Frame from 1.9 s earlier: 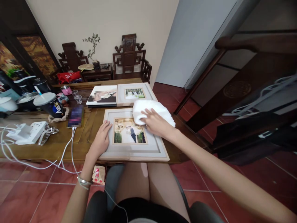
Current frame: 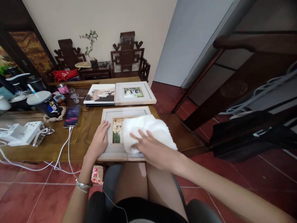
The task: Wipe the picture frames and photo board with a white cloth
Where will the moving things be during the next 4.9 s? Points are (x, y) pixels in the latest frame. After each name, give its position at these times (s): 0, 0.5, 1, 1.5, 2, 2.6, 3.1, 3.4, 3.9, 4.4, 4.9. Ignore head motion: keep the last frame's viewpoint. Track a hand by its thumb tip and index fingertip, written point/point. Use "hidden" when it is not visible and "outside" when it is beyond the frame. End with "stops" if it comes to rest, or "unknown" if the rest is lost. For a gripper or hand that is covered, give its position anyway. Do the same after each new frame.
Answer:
white cloth: (147, 133) (136, 112) (136, 141) (120, 121) (141, 142) (167, 141) (131, 107) (130, 112) (162, 126) (154, 114) (165, 142)
left hand: (107, 131)/(112, 124) (108, 131)/(112, 125) (110, 130)/(111, 122) (104, 131)/(98, 114) (106, 126)/(111, 122) (111, 131)/(112, 124) (110, 131)/(115, 125) (106, 133)/(113, 124) stops
right hand: (148, 150)/(133, 147) (136, 124)/(124, 122) (141, 160)/(124, 161) (112, 136)/(109, 135) (140, 164)/(135, 168) (164, 161)/(151, 164) (129, 120)/(121, 119) (127, 121)/(121, 121) (163, 140)/(151, 141) (155, 126)/(144, 125) (170, 165)/(151, 165)

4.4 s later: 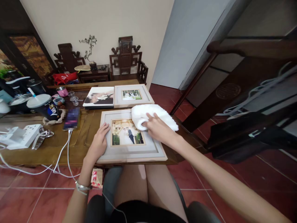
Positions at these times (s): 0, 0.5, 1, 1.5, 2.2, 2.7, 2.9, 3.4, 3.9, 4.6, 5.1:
white cloth: (153, 116) (163, 143) (139, 143) (140, 111) (143, 127) (142, 126) (147, 145) (141, 113) (146, 145) (145, 130) (134, 117)
right hand: (153, 128)/(143, 127) (168, 166)/(150, 167) (138, 162)/(129, 163) (145, 120)/(133, 120) (148, 143)/(131, 139) (145, 141)/(130, 139) (154, 165)/(137, 169) (141, 125)/(130, 121) (153, 166)/(135, 170) (146, 146)/(131, 144) (133, 129)/(121, 125)

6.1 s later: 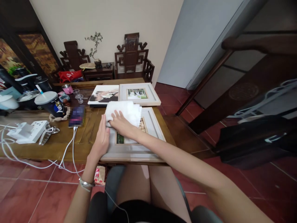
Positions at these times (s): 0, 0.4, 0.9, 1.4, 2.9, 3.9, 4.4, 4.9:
white cloth: (123, 115) (127, 136) (140, 145) (160, 126) (158, 114) (175, 142) (136, 144) (169, 131)
left hand: (109, 127)/(105, 115) (104, 128)/(110, 118) (111, 132)/(116, 124) (109, 135)/(118, 127) (108, 134)/(118, 127) (109, 133)/(117, 125) (111, 130)/(116, 125) (112, 132)/(118, 125)
right hand: (117, 123)/(111, 123) (121, 155)/(116, 154) (140, 165)/(132, 168) (160, 133)/(146, 136) (159, 125)/(147, 123) (177, 157)/(159, 160) (130, 167)/(123, 162) (173, 148)/(157, 146)

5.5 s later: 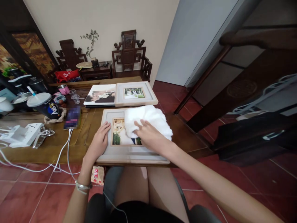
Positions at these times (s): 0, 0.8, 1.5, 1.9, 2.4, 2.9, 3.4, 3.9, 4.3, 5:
white cloth: (147, 121) (138, 114) (130, 118) (124, 129) (160, 141) (117, 111) (154, 111) (159, 123) (170, 142) (162, 147)
left hand: (107, 133)/(113, 126) (108, 133)/(112, 126) (108, 130)/(106, 118) (105, 130)/(102, 116) (110, 133)/(114, 126) (103, 137)/(115, 129) (104, 136)/(114, 128) (104, 136)/(114, 128) stops
right hand: (142, 135)/(135, 134) (135, 128)/(126, 123) (126, 131)/(116, 126) (118, 147)/(112, 144) (166, 158)/(150, 163) (115, 121)/(110, 123) (160, 121)/(147, 125) (162, 136)/(147, 135) (175, 160)/(154, 159) (152, 167)/(142, 163)

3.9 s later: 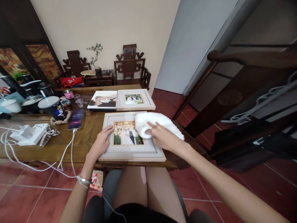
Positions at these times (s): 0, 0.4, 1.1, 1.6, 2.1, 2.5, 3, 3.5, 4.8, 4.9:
white cloth: (157, 125) (166, 142) (159, 147) (151, 118) (146, 128) (138, 133) (121, 119) (122, 129) (137, 142) (138, 143)
left hand: (107, 136)/(115, 129) (107, 136)/(114, 128) (109, 134)/(115, 128) (109, 134)/(114, 128) (111, 132)/(115, 127) (112, 133)/(116, 128) (110, 130)/(105, 117) (103, 131)/(104, 118) (107, 134)/(114, 127) (108, 134)/(115, 128)
right hand: (159, 137)/(146, 136) (170, 158)/(152, 158) (150, 165)/(141, 162) (149, 124)/(140, 122) (146, 142)/(134, 143) (137, 148)/(126, 144) (114, 131)/(109, 129) (114, 143)/(110, 141) unknown

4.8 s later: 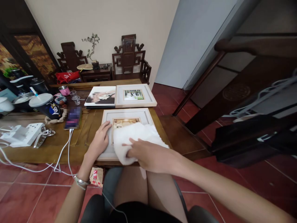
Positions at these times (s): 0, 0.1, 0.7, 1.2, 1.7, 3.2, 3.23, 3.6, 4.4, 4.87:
white cloth: (137, 143) (139, 144) (149, 118) (153, 135) (151, 127) (154, 130) (151, 127) (145, 122) (135, 117) (133, 140)

